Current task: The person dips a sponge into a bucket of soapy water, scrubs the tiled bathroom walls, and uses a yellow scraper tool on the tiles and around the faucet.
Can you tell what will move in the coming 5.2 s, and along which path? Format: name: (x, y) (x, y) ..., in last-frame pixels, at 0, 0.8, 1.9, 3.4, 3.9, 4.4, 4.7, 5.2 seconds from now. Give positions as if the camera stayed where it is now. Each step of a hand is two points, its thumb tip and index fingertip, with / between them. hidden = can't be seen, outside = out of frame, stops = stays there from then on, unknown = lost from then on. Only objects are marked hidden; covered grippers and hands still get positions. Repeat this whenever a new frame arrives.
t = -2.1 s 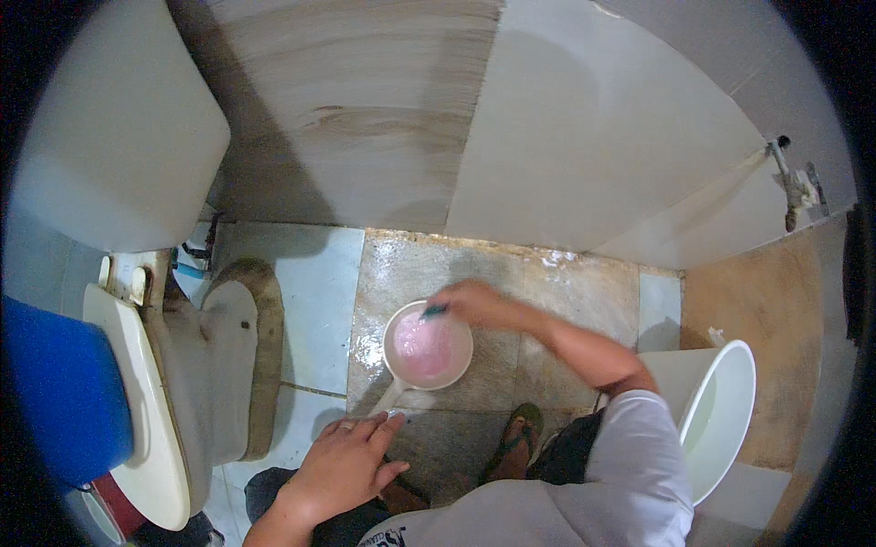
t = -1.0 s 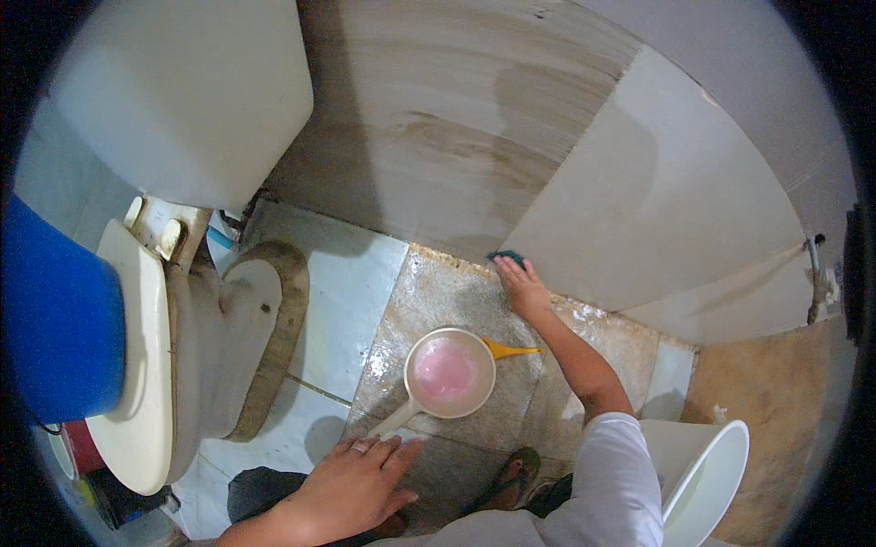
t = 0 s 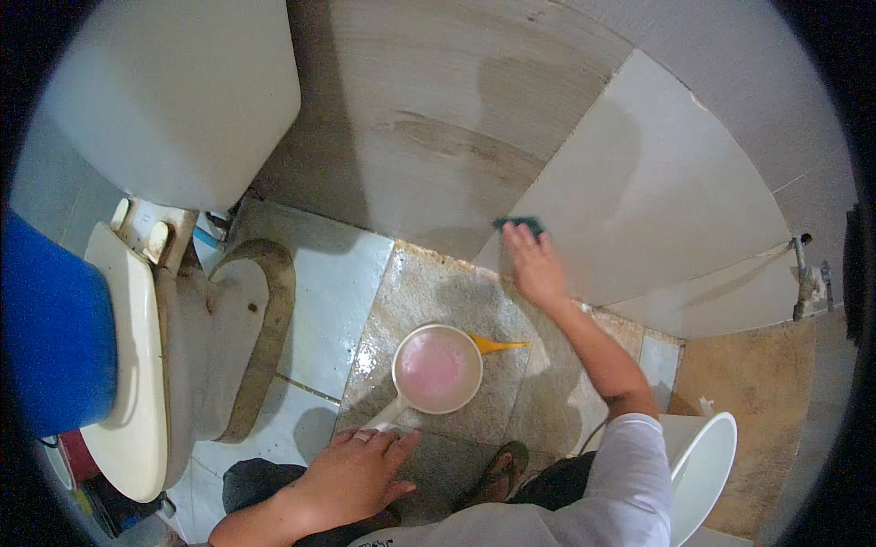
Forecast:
green scouring sponge: (519, 227) (511, 268) (502, 260) (570, 295) (571, 294) (563, 286) (706, 229) (689, 272)
left hand: (411, 485)/(411, 435) (393, 484)/(386, 433) (395, 486)/(389, 434) (385, 409)/(369, 378) (382, 406)/(365, 374) (383, 411)/(367, 380) (372, 401)/(361, 376) (365, 408)/(352, 382)
right hand: (520, 265)/(509, 233) (512, 295)/(502, 275) (494, 286)/(491, 264) (584, 297)/(573, 290) (581, 290)/(575, 292) (570, 280)/(567, 288) (669, 214)/(707, 232) (679, 266)/(688, 281)

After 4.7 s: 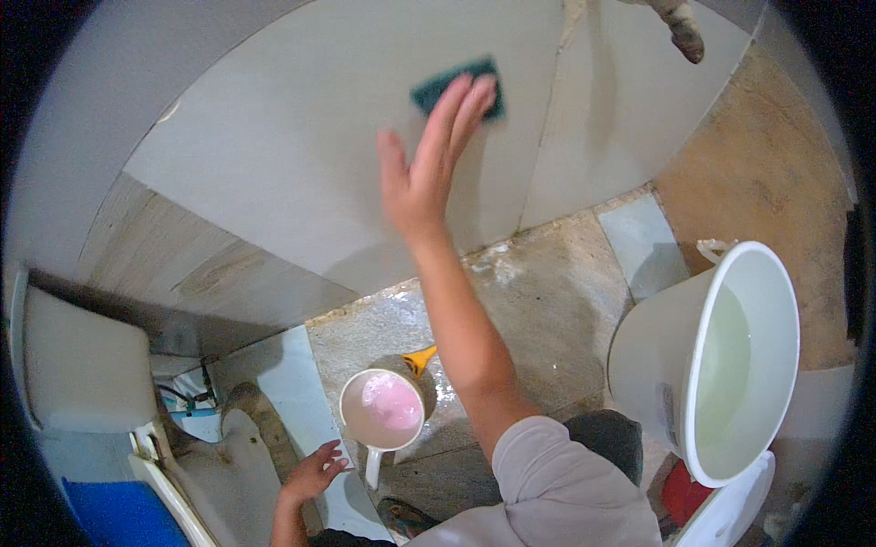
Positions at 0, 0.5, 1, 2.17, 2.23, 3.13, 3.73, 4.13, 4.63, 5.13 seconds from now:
green scouring sponge: (458, 90) (542, 135) (545, 134) (547, 95) (540, 120) (385, 156) (571, 28) (511, 21) (549, 14) (367, 34)
cream plastic water dipper: (382, 410) (382, 410) (382, 410) (382, 410) (382, 410) (382, 410) (382, 410) (386, 402) (375, 402) (367, 398)
left hand: (346, 464)/(337, 447) (347, 471)/(336, 454) (348, 471)/(337, 454) (350, 469)/(339, 451) (351, 469)/(340, 451) (361, 480)/(345, 465) (392, 447)/(389, 440) (404, 437)/(406, 436) (386, 423)/(386, 433) (383, 426)/(378, 439)
right hand: (388, 136)/(469, 91) (516, 142)/(555, 142) (523, 149)/(549, 137) (516, 100)/(563, 90) (512, 117)/(555, 107) (346, 185)/(401, 137) (457, 40)/(556, 10) (438, 40)/(531, 0) (465, 12)/outside (279, 85)/(364, 7)

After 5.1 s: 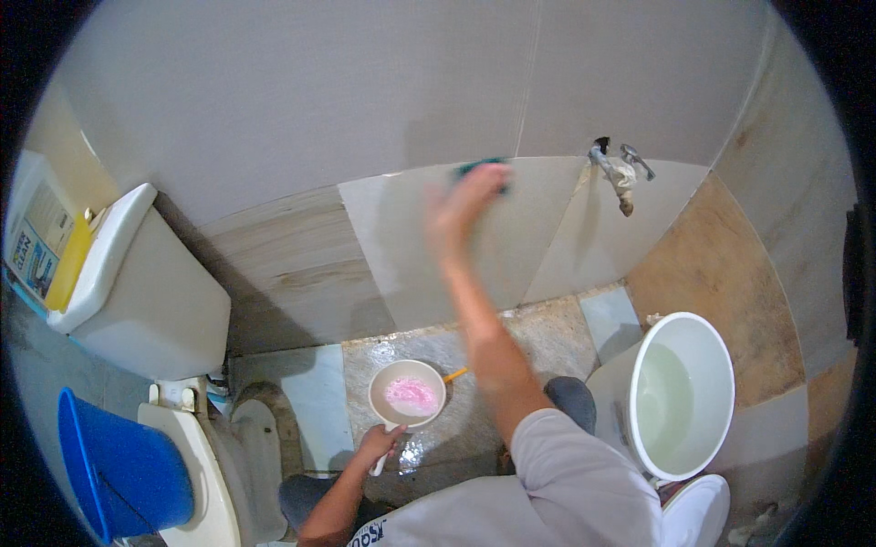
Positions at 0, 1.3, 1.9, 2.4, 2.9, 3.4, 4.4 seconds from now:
green scouring sponge: (483, 176) (420, 175) (330, 202) (295, 206) (300, 204) (420, 386) (420, 386)
cream plastic water dipper: (407, 394) (378, 395) (379, 398) (378, 396) (354, 388) (351, 386) (459, 381)
yellow scraper: (456, 375) (456, 375) (456, 375) (456, 375) (456, 375) (456, 375) (550, 255)
left hand: (405, 425)/(394, 439) (394, 424)/(385, 424) (402, 427)/(390, 427) (399, 420)/(388, 421) (378, 415)/(368, 417) (374, 416)/(363, 422) (442, 417)/(428, 422)
right hand: (431, 184)/(490, 167) (312, 248)/(306, 203) (269, 275)/(251, 246) (246, 279)/(227, 262) (250, 267)/(231, 251) (370, 382)/(361, 368) (558, 247)/(568, 243)

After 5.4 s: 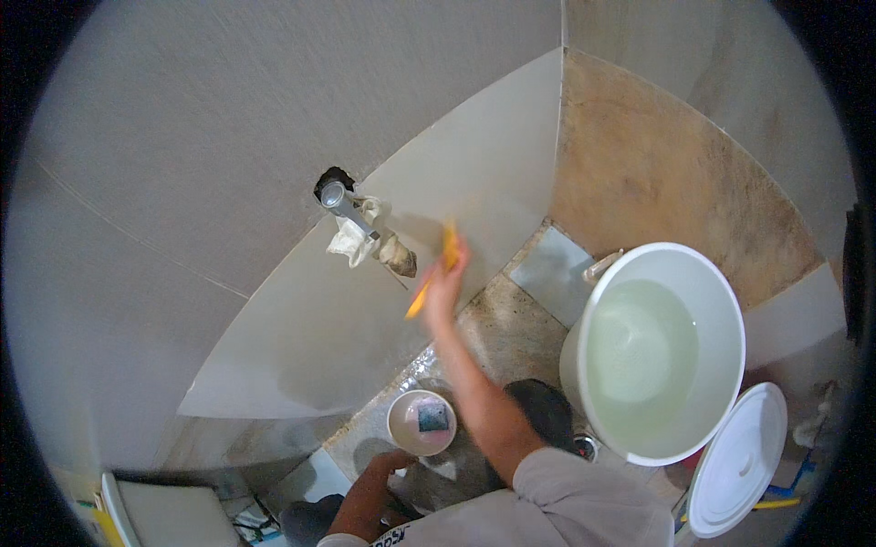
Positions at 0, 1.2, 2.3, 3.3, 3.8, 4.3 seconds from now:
yellow scraper: (438, 267) (437, 336) (416, 341) (416, 337) (404, 286) (407, 313)
left hand: (422, 460)/(424, 453) (403, 437)/(404, 428) (406, 443)/(406, 432) (413, 443)/(408, 435) stops
right hand: (453, 245)/(467, 231) (432, 295)/(432, 278) (422, 296)/(423, 277) (424, 289)/(424, 268) (420, 266)/(423, 243) (415, 273)/(419, 249)

